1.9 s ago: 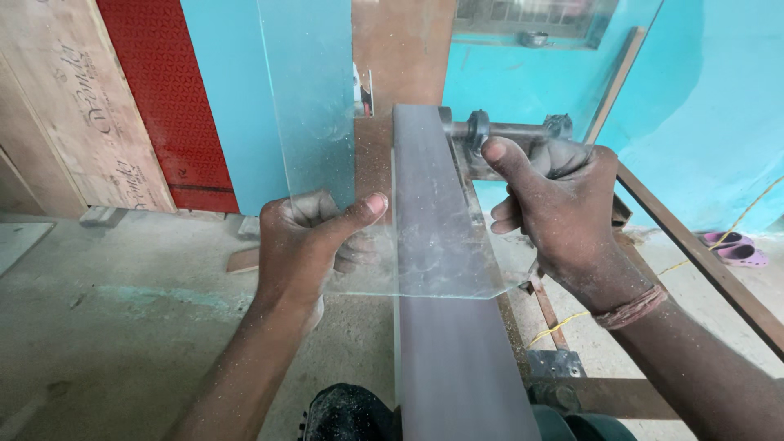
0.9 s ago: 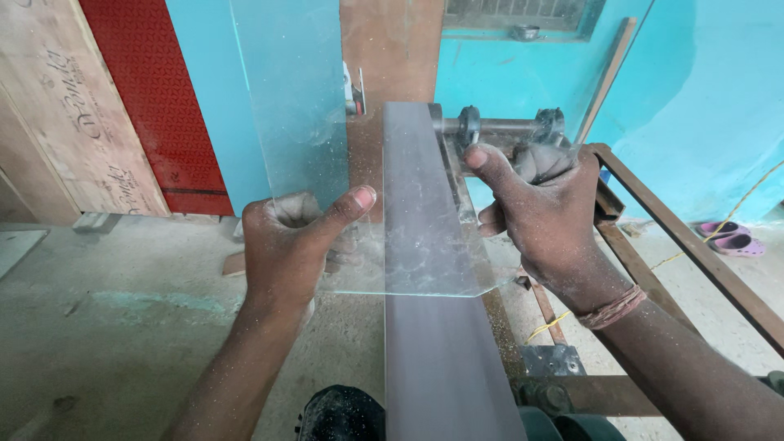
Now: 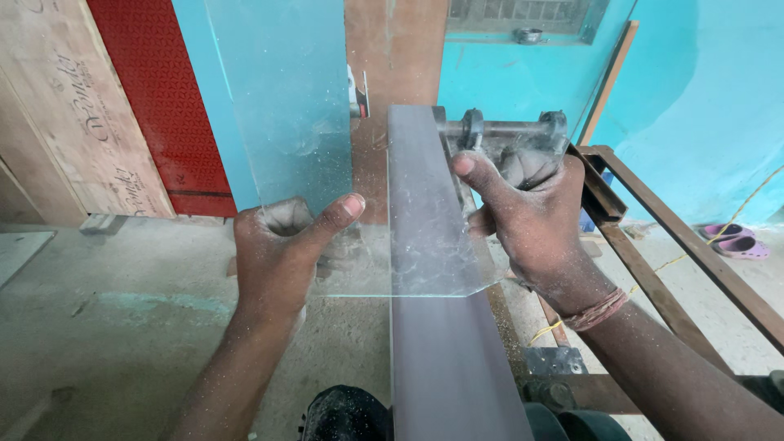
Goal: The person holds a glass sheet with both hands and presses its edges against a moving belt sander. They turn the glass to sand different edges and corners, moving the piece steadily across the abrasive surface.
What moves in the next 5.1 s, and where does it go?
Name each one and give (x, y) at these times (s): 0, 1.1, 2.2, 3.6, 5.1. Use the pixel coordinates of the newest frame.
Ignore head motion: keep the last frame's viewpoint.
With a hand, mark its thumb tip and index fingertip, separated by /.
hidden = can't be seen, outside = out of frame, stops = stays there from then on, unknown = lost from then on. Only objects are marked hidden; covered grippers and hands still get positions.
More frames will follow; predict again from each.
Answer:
left hand: (355, 202)/(324, 250) (363, 200)/(335, 246) (349, 208)/(319, 261) (356, 203)/(329, 249) (349, 205)/(308, 260)

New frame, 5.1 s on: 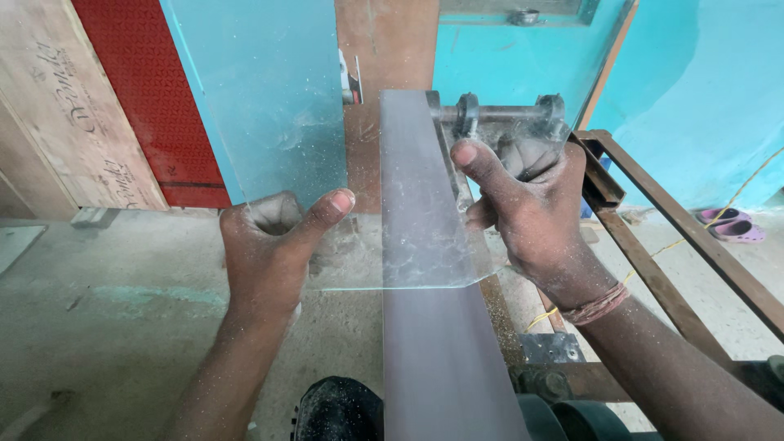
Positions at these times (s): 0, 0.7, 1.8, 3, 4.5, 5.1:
clear glass sheet with cut corners: (392, 120) (400, 122) (453, 113) (493, 113) (558, 114) (574, 109)
left hand: (341, 196)/(300, 254) (353, 190)/(324, 235) (385, 188)/(358, 209) (409, 187)/(367, 235) (445, 195)/(412, 226) (454, 184)/(450, 208)
right hand: (464, 145)/(499, 202) (466, 140)/(496, 193) (500, 139)/(525, 196) (531, 147)/(547, 192) (579, 139)/(593, 191) (595, 139)/(610, 191)

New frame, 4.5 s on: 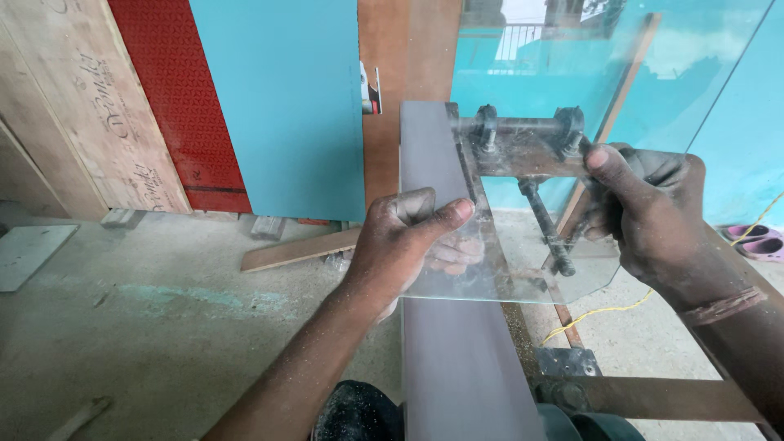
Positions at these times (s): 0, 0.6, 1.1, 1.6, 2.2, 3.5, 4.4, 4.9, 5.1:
clear glass sheet with cut corners: (576, 130) (592, 125) (586, 122) (590, 126) (588, 125) (600, 124) (596, 126) stops
left hand: (464, 204)/(432, 232) (473, 194)/(468, 217) (425, 132)/(489, 207) (447, 144)/(491, 213) (447, 155)/(487, 217) (442, 169)/(482, 219) (443, 165)/(482, 219) stops
right hand: (596, 154)/(609, 204) (612, 154)/(627, 204) (610, 150)/(631, 205) (611, 152)/(633, 207) (610, 157)/(605, 193) (619, 164)/(624, 211) (618, 159)/(601, 178) (615, 152)/(626, 204) (615, 152)/(621, 198)

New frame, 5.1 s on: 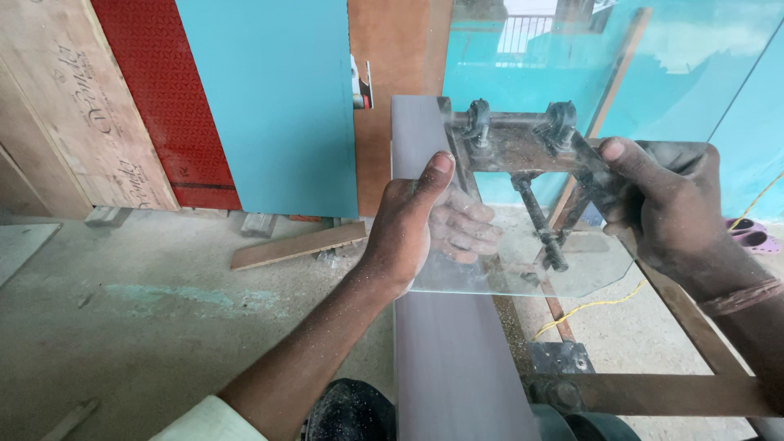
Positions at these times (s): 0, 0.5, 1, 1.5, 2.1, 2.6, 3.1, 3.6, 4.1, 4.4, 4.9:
left hand: (436, 158)/(476, 214) (439, 160)/(478, 216) (436, 157)/(478, 216) (439, 160)/(477, 213) (441, 160)/(478, 216) (447, 162)/(475, 215) (438, 160)/(465, 198) (431, 160)/(460, 197) (434, 160)/(465, 211) (438, 162)/(466, 203) (427, 162)/(459, 214)
right hand: (608, 148)/(613, 194) (603, 151)/(611, 198) (605, 151)/(607, 189) (609, 155)/(627, 205) (614, 160)/(629, 209) (615, 161)/(626, 207) (610, 158)/(635, 213) (601, 156)/(629, 208) (605, 158)/(631, 212) (609, 159)/(635, 211) (600, 158)/(622, 208)

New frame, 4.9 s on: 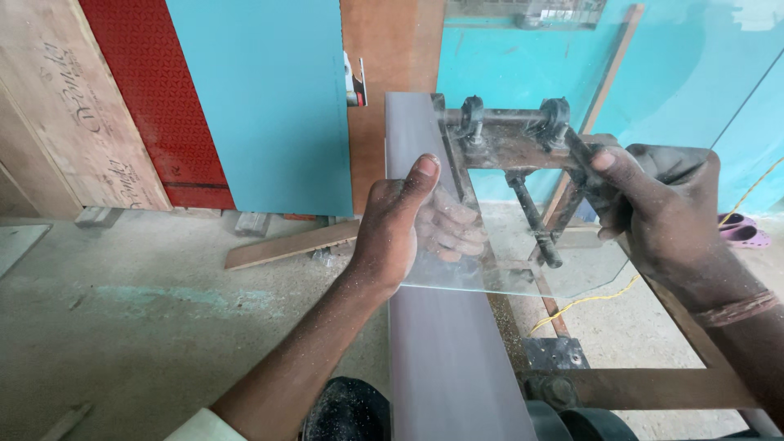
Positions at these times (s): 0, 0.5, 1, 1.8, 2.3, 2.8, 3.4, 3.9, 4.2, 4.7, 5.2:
clear glass sheet with cut corners: (582, 125) (540, 123) (503, 117) (433, 119) (427, 122) (442, 123) (497, 129) (531, 129) (547, 129) (532, 131) (438, 135)
left hand: (423, 161)/(456, 213) (392, 166)/(425, 207) (362, 175)/(400, 214) (297, 187)/(311, 214) (291, 180)/(342, 209) (314, 169)/(326, 152) (382, 168)/(410, 227) (409, 169)/(431, 227) (428, 166)/(447, 225) (407, 168)/(431, 228) (319, 175)/(356, 227)
right hand: (598, 156)/(620, 206) (577, 154)/(582, 195) (546, 161)/(566, 202) (484, 156)/(524, 208) (478, 149)/(522, 202) (493, 140)/(521, 194) (547, 147)/(573, 194) (578, 148)/(589, 197) (594, 149)/(606, 200) (578, 151)/(581, 193) (501, 151)/(536, 201)

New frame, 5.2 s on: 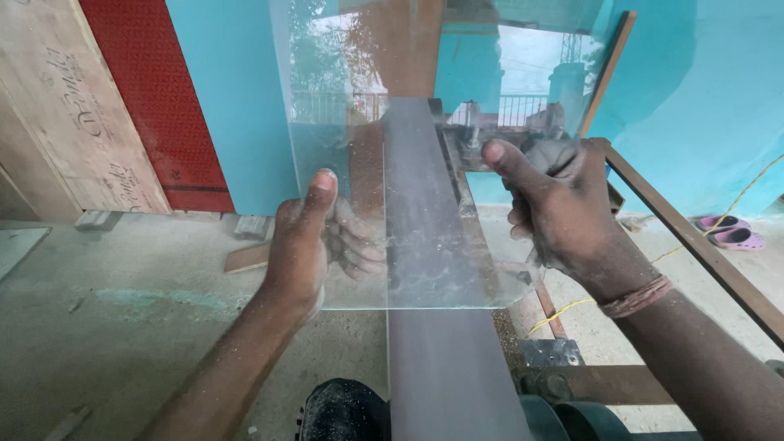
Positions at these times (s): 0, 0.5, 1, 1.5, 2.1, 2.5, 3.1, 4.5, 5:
clear glass sheet with cut corners: (434, 137) (371, 142) (420, 160) (445, 203) (467, 223) (473, 233) (488, 246) (521, 87) (484, 53)
left hand: (318, 177)/(354, 228) (258, 188)/(309, 240) (218, 184)/(336, 240) outside/(346, 187) (544, 344)/(401, 187) (445, 309)/(386, 222) (277, 278)/(363, 234) (366, 126)/(395, 144) (304, 123)/(319, 135)
right hand: (495, 152)/(530, 200) (436, 151)/(457, 183) (499, 154)/(499, 188) (543, 169)/(523, 194) (549, 199)/(538, 210) (553, 211)/(528, 219) (550, 199)/(548, 239) (607, 154)/(562, 158) (577, 180)/(565, 158)

